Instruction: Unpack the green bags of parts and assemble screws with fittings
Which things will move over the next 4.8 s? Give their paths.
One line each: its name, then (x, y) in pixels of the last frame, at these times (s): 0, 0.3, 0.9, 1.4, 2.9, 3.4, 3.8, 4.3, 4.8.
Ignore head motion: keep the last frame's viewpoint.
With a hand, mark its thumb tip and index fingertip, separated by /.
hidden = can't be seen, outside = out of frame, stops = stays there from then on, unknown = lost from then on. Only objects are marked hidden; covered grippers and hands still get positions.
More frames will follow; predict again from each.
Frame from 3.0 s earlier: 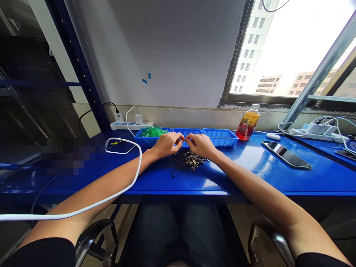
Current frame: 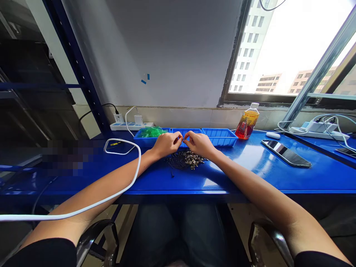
left hand: (181, 139)/(181, 142) (181, 139)/(180, 142) (182, 140)/(181, 143) (181, 139)/(180, 143) (178, 142)/(185, 137) (180, 147)/(184, 149) (183, 148)/(186, 149) stops

